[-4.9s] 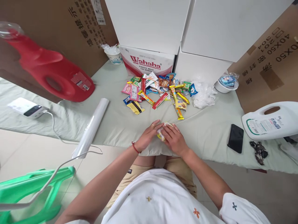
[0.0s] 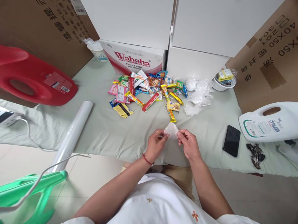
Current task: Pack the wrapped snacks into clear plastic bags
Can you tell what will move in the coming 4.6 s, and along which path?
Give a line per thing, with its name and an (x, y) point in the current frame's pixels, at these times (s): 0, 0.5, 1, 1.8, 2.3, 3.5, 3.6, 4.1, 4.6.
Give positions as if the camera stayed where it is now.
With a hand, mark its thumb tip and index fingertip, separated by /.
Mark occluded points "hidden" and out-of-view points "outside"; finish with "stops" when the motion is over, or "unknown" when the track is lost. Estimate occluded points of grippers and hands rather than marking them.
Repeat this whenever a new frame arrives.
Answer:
clear plastic wrap: (171, 131) (172, 140) (170, 138) (172, 142) (163, 144) (146, 144) (149, 141) (144, 146) (162, 144)
left hand: (171, 136)/(167, 136) (160, 130)/(157, 134) (163, 135)/(159, 137) (153, 134)/(151, 136) (136, 138)/(132, 140) (144, 147)/(153, 138) (141, 146)/(151, 140) (115, 150)/(124, 153) (144, 153)/(146, 137)
right hand: (178, 132)/(178, 135) (181, 139)/(183, 131) (181, 131)/(182, 133) (190, 134)/(191, 135) (187, 137)/(187, 131) (164, 124)/(167, 126) (167, 123)/(171, 125) (174, 124)/(172, 121) (196, 138)/(189, 137)

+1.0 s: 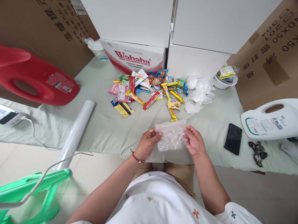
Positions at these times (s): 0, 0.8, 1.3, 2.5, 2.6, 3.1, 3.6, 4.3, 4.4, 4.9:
clear plastic wrap: (171, 136) (174, 139) (164, 142) (147, 142) (150, 139) (145, 144) (164, 142) (142, 144) (138, 144) (123, 144)
yellow snack bar: (173, 114) (173, 114) (173, 114) (173, 114) (173, 114) (173, 114) (173, 114) (174, 108) (173, 105) (156, 102)
left hand: (165, 134)/(161, 136) (155, 132)/(152, 135) (138, 136)/(134, 138) (146, 145)/(154, 136) (143, 144)/(153, 139) (118, 148)/(126, 151) (146, 151)/(148, 135) (130, 151)/(134, 146) (139, 145)/(144, 143) (147, 141)/(152, 131)
right hand: (183, 129)/(183, 131) (191, 132)/(192, 133) (188, 135)/(188, 130) (165, 122)/(169, 125) (169, 121)/(172, 124) (175, 122)/(173, 119) (198, 137)/(191, 136) (176, 111)/(178, 110) (173, 108)/(175, 106) (156, 100)/(158, 99)

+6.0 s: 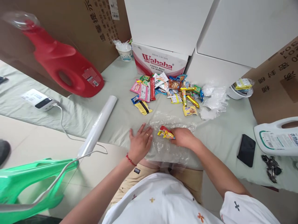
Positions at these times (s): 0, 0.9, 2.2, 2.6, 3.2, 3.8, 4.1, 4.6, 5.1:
clear plastic wrap: (170, 142) (170, 142) (170, 142) (168, 142) (168, 129) (169, 127) (166, 130) (162, 133) (161, 133)
yellow snack bar: (167, 135) (166, 140) (166, 139) (166, 139) (166, 139) (170, 140) (161, 137) (159, 135) (159, 136)
red snack bar: (166, 130) (165, 134) (166, 135) (166, 135) (166, 135) (171, 137) hidden hidden hidden
yellow snack bar: (165, 133) (167, 130) (168, 132) (168, 132) (168, 132) (172, 135) (163, 129) stops
yellow and black snack packet: (143, 108) (143, 108) (143, 108) (143, 108) (143, 108) (143, 108) (143, 108) (143, 108) (133, 106)
left hand: (151, 135)/(156, 128) (148, 138)/(152, 128) (141, 164)/(145, 148) (140, 144)/(145, 144) (140, 113)/(140, 108) (164, 134)/(170, 130) (151, 127)/(156, 125) (154, 125)/(160, 117) (147, 118)/(146, 118)
right hand: (173, 140)/(172, 136) (166, 127)/(166, 125) (179, 169)/(177, 154) (188, 158)/(184, 157) (194, 125)/(191, 123) (171, 125)/(168, 126) (166, 141)/(159, 133) (165, 141)/(157, 137) (165, 140)/(158, 132)

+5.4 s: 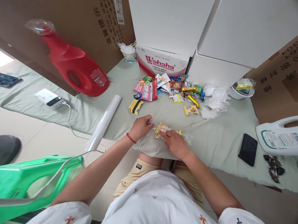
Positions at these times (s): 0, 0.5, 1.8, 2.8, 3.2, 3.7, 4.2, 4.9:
clear plastic wrap: (167, 132) (176, 135) (171, 132) (167, 134) (165, 132) (169, 138) (180, 136) (222, 132)
yellow snack bar: (161, 135) (174, 139) hidden hidden hidden hidden (175, 138) (213, 134)
yellow snack bar: (165, 128) (175, 132) hidden hidden hidden hidden (180, 132) (220, 133)
left hand: (155, 126)/(153, 126) (167, 133)/(170, 130) (163, 135)/(165, 121) (168, 139)/(172, 126) (163, 137)/(167, 119) (170, 146)/(172, 132) (172, 125)/(175, 123) (184, 130)/(183, 123)
right hand: (167, 139)/(159, 132) (184, 135)/(180, 132) (162, 144)/(167, 131) (168, 140)/(167, 125) (168, 138)/(165, 127) (171, 146)/(166, 138) (182, 137)/(178, 129) (224, 141)/(222, 137)

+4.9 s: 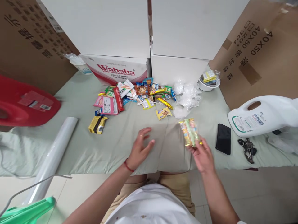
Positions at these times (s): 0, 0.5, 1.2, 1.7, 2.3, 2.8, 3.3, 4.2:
clear plastic wrap: (190, 133) (203, 109) (221, 79) stops
clear plastic wrap: hidden hidden (183, 111) (174, 141) (154, 134) (160, 134) (162, 134) (156, 140)
left hand: (153, 140)/(152, 131) (128, 151)/(127, 154) (132, 153)/(125, 164) (166, 152)/(166, 152) (153, 150)/(155, 150) (144, 144)/(143, 146) (141, 141)/(139, 144) (166, 156)/(163, 157)

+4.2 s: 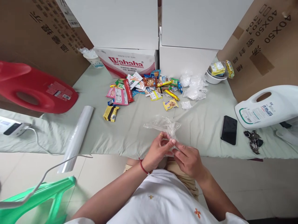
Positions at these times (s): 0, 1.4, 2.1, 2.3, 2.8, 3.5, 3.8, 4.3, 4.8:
clear plastic wrap: (164, 127) (166, 133) (155, 139) (159, 140) (163, 138) (157, 136) (163, 134) (160, 134) (151, 133)
yellow cookie packet: (170, 105) (170, 105) (170, 105) (170, 105) (170, 105) (170, 105) (170, 105) (168, 105) (155, 120)
left hand: (174, 138)/(171, 141) (150, 137)/(151, 139) (129, 141)/(131, 138) (157, 134)/(152, 133) (142, 130)/(143, 138) (158, 146)/(162, 145) (152, 125)/(154, 120) (145, 125)/(146, 116) (147, 128)/(144, 115)
right hand: (176, 154)/(170, 154) (188, 136)/(186, 136) (171, 135)/(170, 137) (172, 134)/(171, 137) (181, 130)/(187, 121) (171, 115)/(171, 120) (176, 117)/(176, 122) (173, 107)/(167, 101) (157, 125)/(154, 115)

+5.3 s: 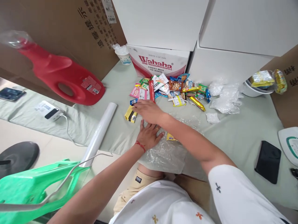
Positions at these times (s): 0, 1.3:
yellow and black snack packet: (131, 114) (173, 134)
right hand: (142, 112)/(136, 112) (175, 141)/(171, 130)

